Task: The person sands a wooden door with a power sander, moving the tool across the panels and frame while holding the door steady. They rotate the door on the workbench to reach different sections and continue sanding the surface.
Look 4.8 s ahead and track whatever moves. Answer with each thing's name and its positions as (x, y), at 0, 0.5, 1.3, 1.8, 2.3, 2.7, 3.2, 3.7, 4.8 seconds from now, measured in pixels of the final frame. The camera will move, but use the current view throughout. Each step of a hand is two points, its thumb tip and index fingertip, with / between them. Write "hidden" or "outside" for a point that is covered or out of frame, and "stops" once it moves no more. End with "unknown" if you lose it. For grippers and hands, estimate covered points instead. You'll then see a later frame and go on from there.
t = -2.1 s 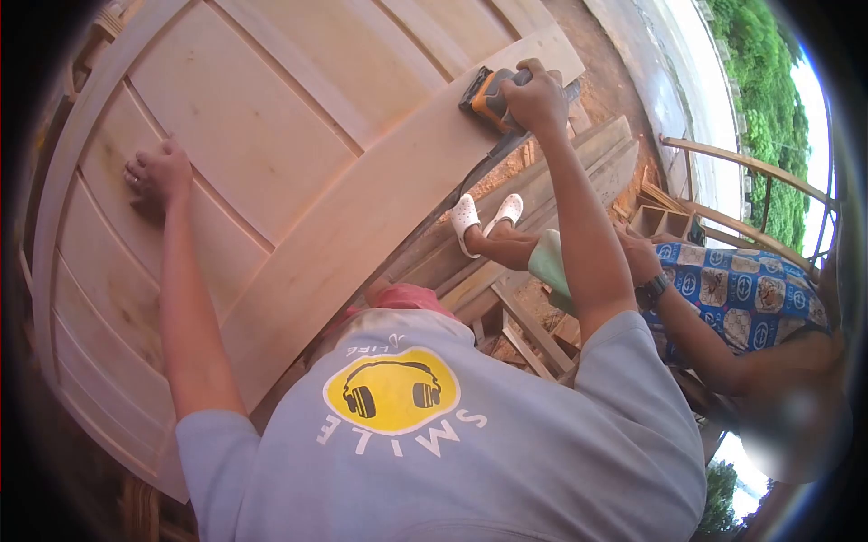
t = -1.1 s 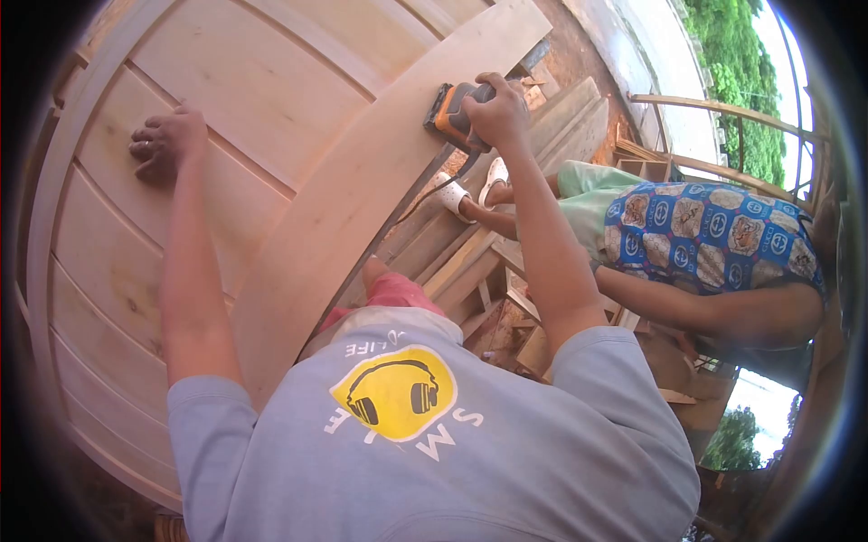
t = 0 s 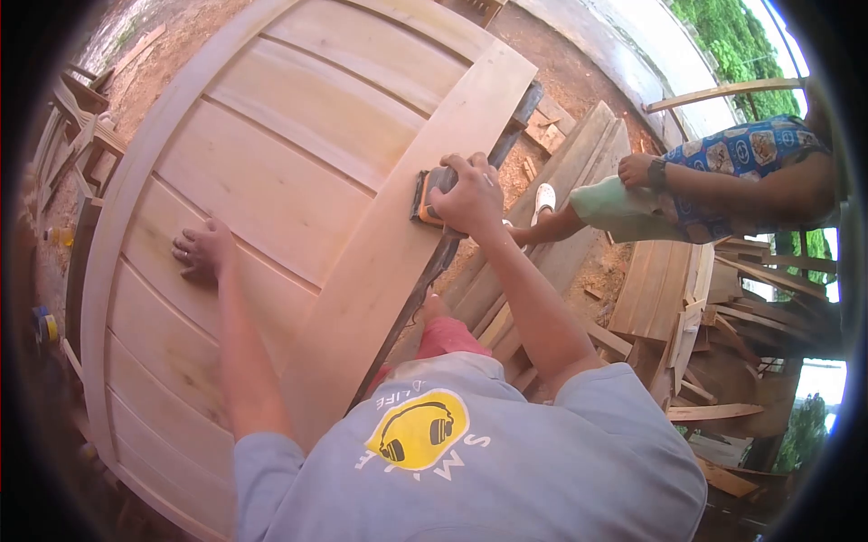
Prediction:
orange and gray corded power sander: (435, 196) (486, 65) (425, 6) outside outside outside (484, 39) (410, 2) outside
left hand: (206, 221)/(181, 233) (197, 231)/(179, 241) (196, 233)/(177, 246) (226, 223)/(206, 246) (219, 220)/(201, 241) (219, 216)/(200, 238) stops
right hand: (441, 194)/(446, 167) (491, 50)/(497, 42) outside outside outside outside (485, 29)/(482, 18) outside outside

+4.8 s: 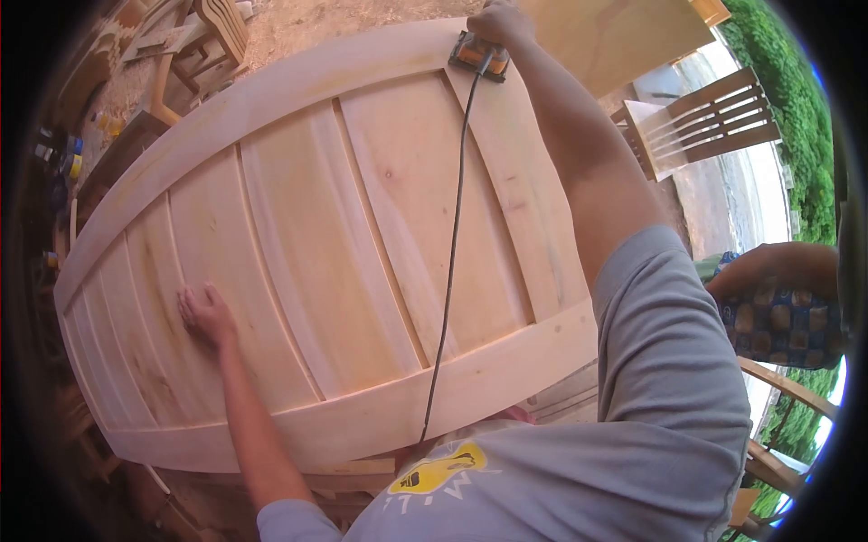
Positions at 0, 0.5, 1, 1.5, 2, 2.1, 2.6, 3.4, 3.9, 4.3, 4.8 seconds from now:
orange and gray corded power sander: (480, 54) (499, 108) (550, 234) (573, 302) (541, 215) (532, 194) (502, 110) (447, 62) (481, 136) (534, 242) (549, 281)
right hand: (479, 23)/(482, 25) (499, 80)/(505, 67) (557, 225)/(566, 196) (583, 298)/(598, 270) (553, 196)/(563, 173) (543, 174)/(553, 151) (503, 80)/(508, 62) (441, 37)/(440, 24) (478, 115)/(479, 87) (537, 235)/(541, 198) (558, 275)/(564, 239)

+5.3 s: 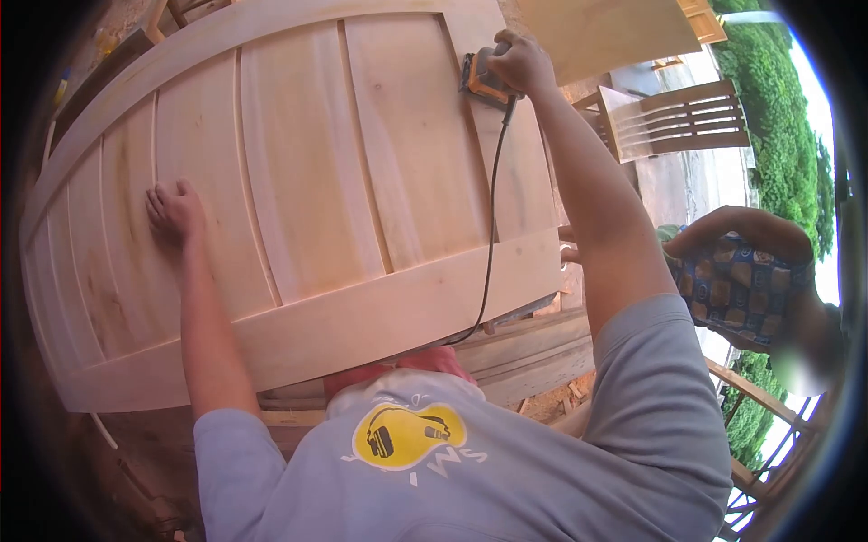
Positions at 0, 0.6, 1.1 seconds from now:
orange and gray corded power sander: (490, 79) (468, 1) (509, 27)
right hand: (498, 58)/(498, 38) outside (513, 7)/outside

